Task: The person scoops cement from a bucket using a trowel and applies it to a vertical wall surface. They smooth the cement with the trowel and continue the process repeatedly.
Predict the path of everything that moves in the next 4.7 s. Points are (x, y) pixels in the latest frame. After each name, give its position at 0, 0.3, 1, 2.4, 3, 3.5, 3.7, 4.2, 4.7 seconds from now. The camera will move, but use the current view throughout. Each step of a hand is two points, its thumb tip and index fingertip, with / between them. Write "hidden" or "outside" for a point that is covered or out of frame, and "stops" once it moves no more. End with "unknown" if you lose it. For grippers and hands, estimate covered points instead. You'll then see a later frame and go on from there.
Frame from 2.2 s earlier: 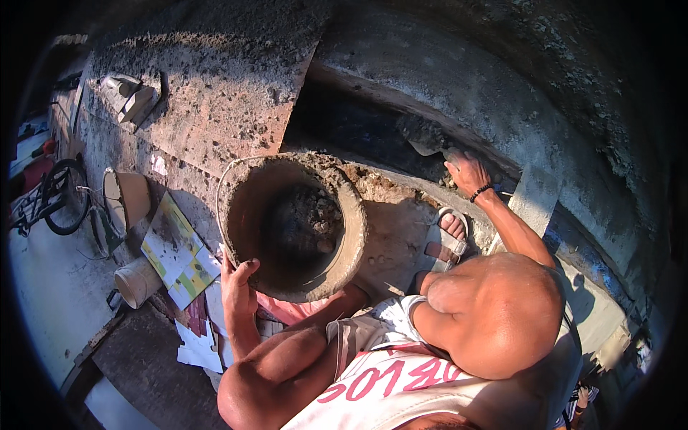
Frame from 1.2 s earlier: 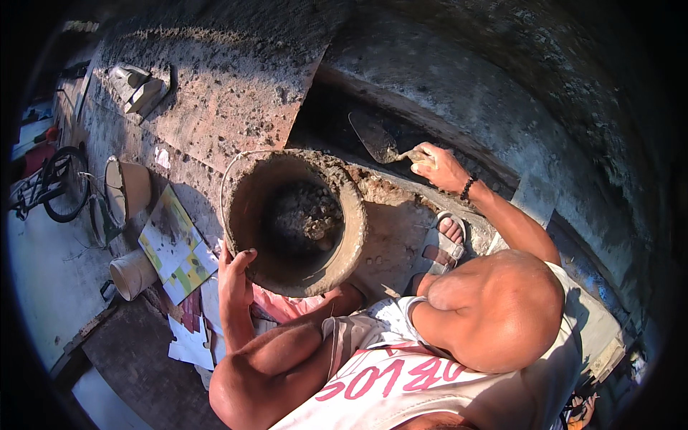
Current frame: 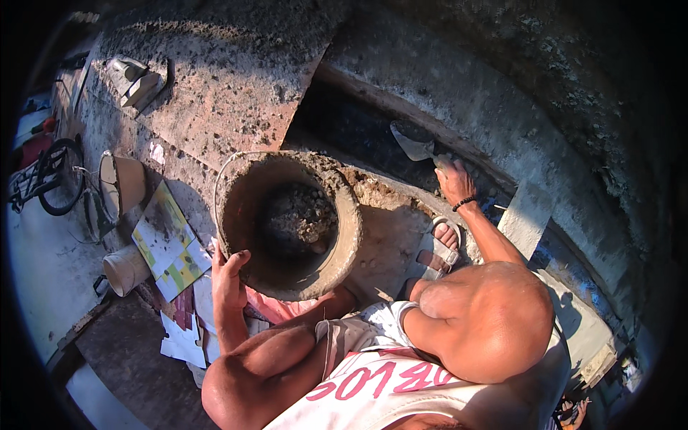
cement-caked bucket with wire handle: (288, 226) (289, 224) (287, 226) (281, 229) (284, 227) (293, 214) (297, 183) (321, 172) (288, 167)
pointed masonry trowel with wooden handle: (419, 148) (391, 121) (402, 161) (454, 191) (455, 189) (478, 194) (495, 207) (459, 281) (376, 279)
left hand: (246, 255)/(236, 227) (246, 255)/(238, 227) (244, 255)/(235, 227) (241, 261)/(232, 235) (239, 254)/(236, 236) (237, 252)/(238, 216) (226, 213)/(236, 174) (254, 177)/(268, 151) (228, 196)/(231, 158)
right hand: (439, 173)/(443, 158) (443, 175)/(439, 148) (424, 170)/(423, 171) (474, 205)/(470, 202) (467, 195)/(472, 192) (493, 218)/(498, 207) (505, 236)/(509, 226) (474, 309)/(480, 297) (389, 293)/(395, 290)

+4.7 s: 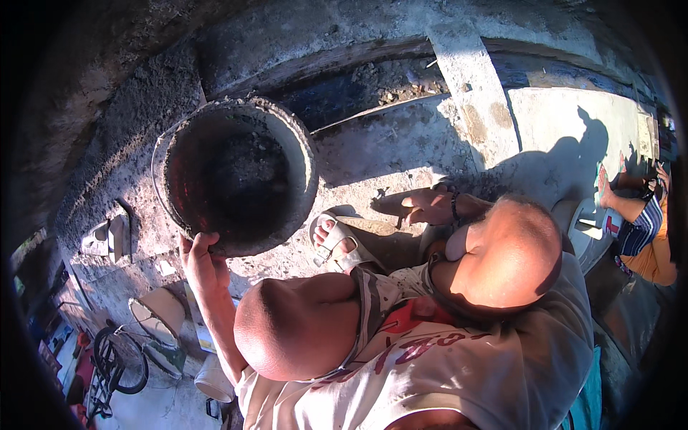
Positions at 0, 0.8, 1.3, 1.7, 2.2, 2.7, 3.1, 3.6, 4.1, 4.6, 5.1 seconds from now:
cement-caked bucket with wire handle: (238, 177) (208, 272) (231, 307) (236, 308) (239, 305) (236, 305) (222, 286) (246, 87) (293, 11) (300, 7) (300, 7)
pointed masonry trowel with wooden handle: (396, 205) (349, 160) (297, 179) (275, 188) (297, 190) (317, 163) (399, 119) (434, 112) (454, 116) (486, 124) (470, 47)
left hand: (214, 235)/(195, 208) (222, 328)/(205, 313) (260, 337)/(255, 334) (263, 333)/(259, 328) (269, 327)/(266, 322) (261, 332)/(258, 329) (231, 327)/(227, 326) (196, 159)/(191, 142) (249, 52)/(250, 43) (299, 94)/(297, 89) (401, 57)/(394, 43)
right hand: (416, 207)/(420, 201) (379, 163)/(370, 152) (332, 160)/(320, 160) (298, 161)/(289, 171) (316, 156)/(304, 169) (348, 137)/(331, 147) (428, 131)/(413, 117) (462, 149)/(456, 131) (472, 155)/(469, 138) (498, 161)/(498, 141) (500, 74)/(488, 58)

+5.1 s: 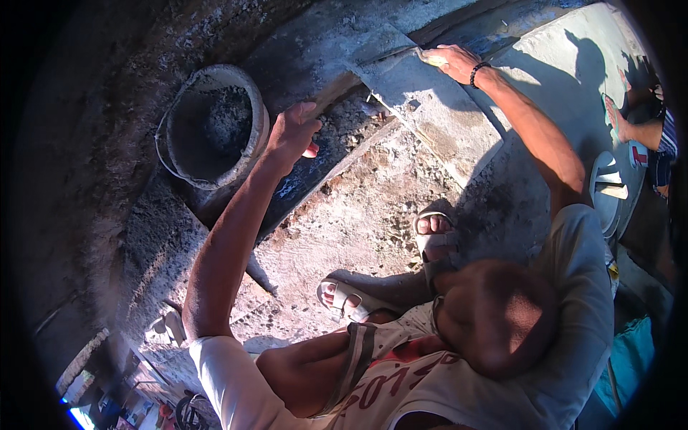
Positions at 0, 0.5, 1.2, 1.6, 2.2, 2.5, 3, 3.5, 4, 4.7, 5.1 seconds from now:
pointed masonry trowel with wooden handle: (400, 53) (453, 81) (533, 107) (526, 173) (493, 188) (482, 115) (451, 151) (519, 157) (489, 190) (509, 201) (502, 224)
flat gray rectangular slab: (423, 102) (423, 102) (422, 95) (490, 80) (507, 80) (498, 65) (434, 41) (434, 54) (426, 75) stops
left hand: (320, 124)/(313, 106) (367, 100)/(357, 95) (368, 68)/(371, 70) (458, 53)/(455, 33) outside outside (373, 6)/(372, 5) (377, 29)/(378, 29) (374, 39)/(374, 41) (424, 102)/(416, 77) (422, 172)/(433, 148)
right hand: (444, 65)/(425, 53) (484, 115)/(476, 95) (535, 139)/(539, 128) (528, 205)/(533, 191) (499, 200)/(500, 188) (494, 154)/(495, 135) (480, 184)/(474, 168) (521, 197)/(522, 189) (492, 224)/(495, 211) (492, 231)/(501, 224) (487, 257)/(497, 247)

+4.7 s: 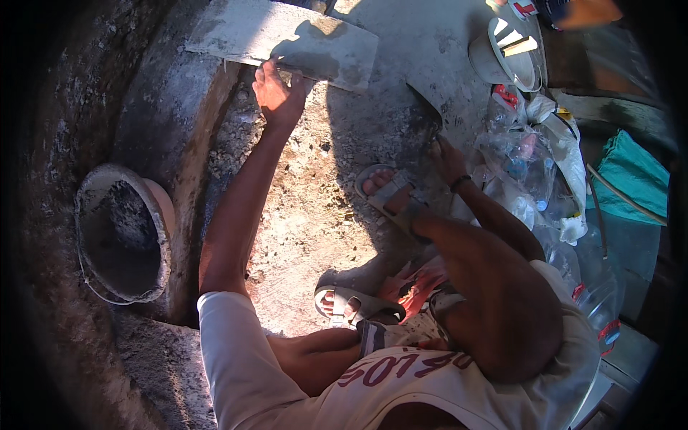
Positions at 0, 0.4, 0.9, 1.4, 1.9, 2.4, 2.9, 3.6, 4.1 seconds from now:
pointed masonry trowel with wooden handle: (431, 114) (438, 139) (396, 158) (379, 165) (440, 155) (405, 177) (371, 196) (187, 179) (323, 85)
left hand: (297, 74)/(275, 57) (334, 140)/(331, 111) (351, 176)/(348, 143) (332, 177)/(325, 142) (358, 188)/(352, 150) (369, 180)/(358, 146) (365, 171)/(349, 144) (165, 155)/(131, 141) (254, 176)/(225, 155)
right hand: (433, 150)/(437, 139) (444, 175)/(447, 160) (401, 201)/(407, 184) (402, 180)/(396, 164) (446, 186)/(445, 193) (416, 189)/(417, 198) (377, 201)/(380, 208) (236, 228)/(234, 218) (362, 115)/(353, 96)

